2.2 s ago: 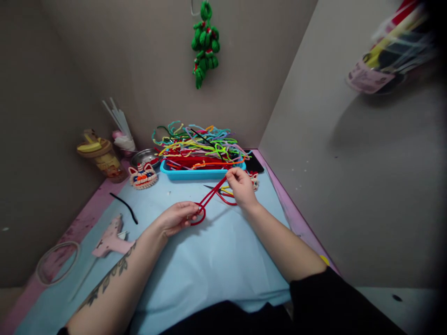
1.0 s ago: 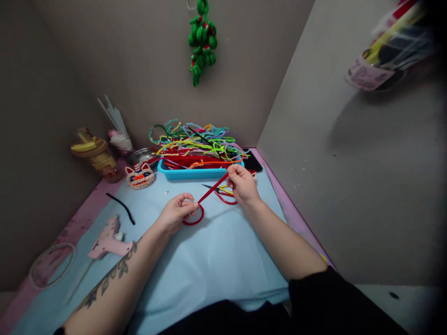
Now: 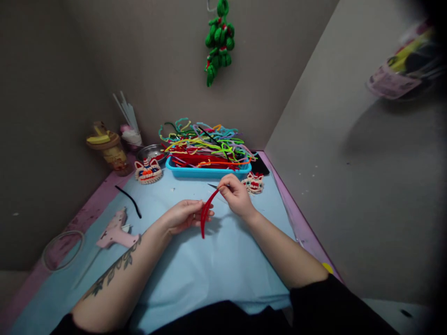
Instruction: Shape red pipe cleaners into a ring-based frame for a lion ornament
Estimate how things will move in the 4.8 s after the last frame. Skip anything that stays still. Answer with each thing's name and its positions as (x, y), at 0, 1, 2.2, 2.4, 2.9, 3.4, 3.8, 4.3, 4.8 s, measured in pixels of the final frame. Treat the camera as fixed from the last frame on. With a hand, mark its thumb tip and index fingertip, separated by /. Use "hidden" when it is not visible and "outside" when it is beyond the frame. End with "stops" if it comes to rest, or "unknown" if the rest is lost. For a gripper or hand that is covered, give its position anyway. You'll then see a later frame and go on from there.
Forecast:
folded red pipe cleaner: (207, 204) (204, 200) (200, 189) (200, 192) (199, 202) (201, 213) (188, 222) (183, 225) (187, 189)
left hand: (206, 202)/(212, 208) (200, 206)/(201, 209) (195, 198)/(195, 200) (197, 200)/(196, 202) (200, 206)/(193, 210) (201, 199)/(205, 195) (204, 206)/(204, 212) (204, 207)/(203, 215) (179, 181)/(183, 177)
right hand: (220, 186)/(219, 190) (207, 200)/(204, 196) (215, 182)/(211, 178) (216, 184)/(210, 183) (217, 187)/(215, 189) (217, 190)/(217, 195) (206, 198)/(202, 198) (206, 201)/(207, 204) (209, 188)/(209, 191)

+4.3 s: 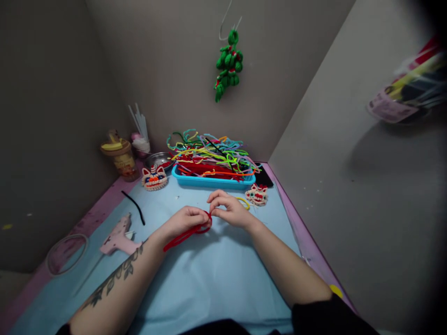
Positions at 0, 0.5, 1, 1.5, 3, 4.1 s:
folded red pipe cleaner: (187, 234) (193, 198) (180, 209) (179, 211) (179, 213) (177, 209)
left hand: (209, 217)/(208, 225) (186, 189)/(189, 186) (179, 186)/(179, 190) (180, 195)/(180, 196) (182, 190)/(186, 187) (182, 188)/(180, 191)
right hand: (211, 211)/(212, 213) (215, 198)/(214, 200) (226, 178)/(222, 180) (205, 165)/(207, 167) (210, 192)/(210, 195) (242, 176)/(243, 176)

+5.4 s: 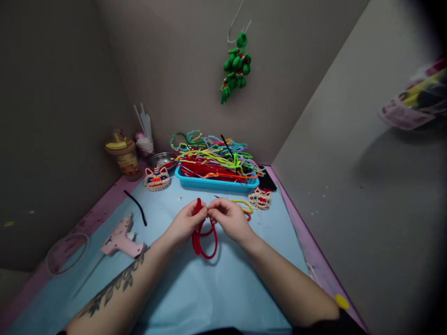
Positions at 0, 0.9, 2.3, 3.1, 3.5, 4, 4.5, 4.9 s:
red pipe cleaner: (209, 257) (203, 263) (230, 204) (228, 199) (229, 199) (229, 200) (205, 208) (199, 226)
left hand: (211, 208)/(207, 212) (212, 213)/(209, 220) (217, 220)/(215, 227) (215, 212)/(210, 216) (216, 211)/(213, 216) (216, 214)/(211, 208) (195, 197)/(205, 201) (203, 205)/(203, 193)
right hand: (209, 211)/(208, 211) (210, 209)/(208, 203) (245, 183)/(247, 188) (245, 182)/(246, 187) (246, 182)/(246, 187) (248, 181)/(248, 187) (208, 233)/(202, 236) (207, 228)/(204, 221)

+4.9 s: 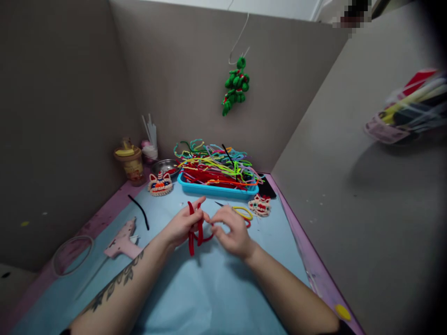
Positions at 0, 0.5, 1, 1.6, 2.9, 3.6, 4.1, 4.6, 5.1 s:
folded red pipe cleaner: (191, 228) (196, 235) (201, 231) (198, 237) (202, 232) (201, 233) (209, 216) (213, 217) (220, 215)
red pipe cleaner: (200, 229) (215, 233) (211, 225) (206, 244) (206, 246) (202, 246) (216, 219) (215, 219) (221, 216)
left hand: (204, 209)/(205, 198) (210, 215)/(212, 204) (210, 210)/(207, 222) (213, 212)/(212, 223) (217, 222)/(221, 213) (213, 220)/(210, 202) (209, 210)/(215, 211) (214, 216)/(222, 219) (218, 226)/(226, 225)
right hand: (208, 230)/(205, 225) (218, 213)/(221, 215) (214, 212)/(217, 217) (214, 212)/(214, 212) (215, 211)/(216, 216) (211, 214)/(212, 217) (230, 198)/(229, 202) (229, 199)/(228, 203) (236, 194)/(236, 197)

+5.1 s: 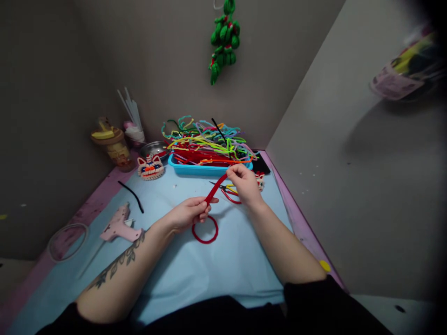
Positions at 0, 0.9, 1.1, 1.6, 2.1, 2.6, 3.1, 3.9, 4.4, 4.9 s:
folded red pipe cleaner: (212, 194) (218, 187) (217, 186) (209, 182) (203, 192) (209, 195) (211, 189) (210, 183) (209, 183) (200, 209)
red pipe cleaner: (213, 195) (219, 188) (218, 187) (210, 183) (203, 193) (210, 196) (212, 190) (211, 184) (211, 184) (200, 211)
left hand: (210, 205)/(218, 203) (206, 204)/(211, 199) (206, 203)/(208, 203) (197, 192)/(199, 190) (207, 198)/(211, 193) (206, 203)/(209, 208) (201, 197)/(203, 204) (196, 190)/(195, 188) (194, 189)/(196, 180) (209, 199)/(212, 204)
right hand: (227, 171)/(228, 174) (229, 168)/(233, 173) (229, 170)/(234, 173) (229, 169)/(234, 173) (211, 181)/(213, 185) (217, 181)/(223, 182) (225, 174)/(231, 176) (231, 168)/(235, 173) (230, 169)/(233, 174) (211, 184)/(215, 187)

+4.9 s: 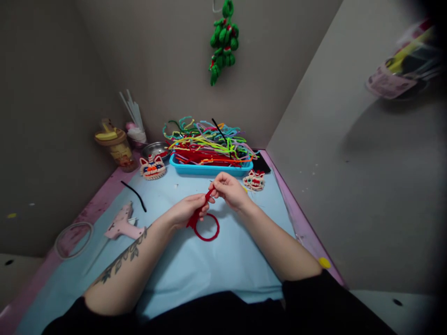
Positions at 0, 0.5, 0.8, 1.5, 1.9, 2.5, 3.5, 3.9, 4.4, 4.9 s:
folded red pipe cleaner: (201, 207) (206, 193) (205, 191) (210, 184) (213, 181) (214, 186) (213, 181) (211, 194) (200, 206) (201, 197)
red pipe cleaner: (202, 208) (207, 194) (206, 192) (211, 185) (215, 182) (215, 190) (214, 182) (213, 196) (201, 207) (201, 198)
left hand: (210, 197)/(214, 202) (208, 195)/(210, 201) (205, 194)/(206, 203) (198, 192)/(199, 197) (199, 189)/(200, 188) (205, 196)/(211, 193) (201, 189)/(197, 189) (199, 187)/(205, 186) (210, 195)/(214, 202) (206, 190)/(210, 198)
right hand: (212, 182)/(216, 185) (214, 179)/(219, 182) (213, 180)/(217, 184) (225, 171)/(231, 174) (231, 167)/(236, 170) (231, 167)/(236, 170) (233, 165)/(238, 170) (226, 172)/(231, 175) (211, 184)/(215, 187) (212, 183)/(215, 186)

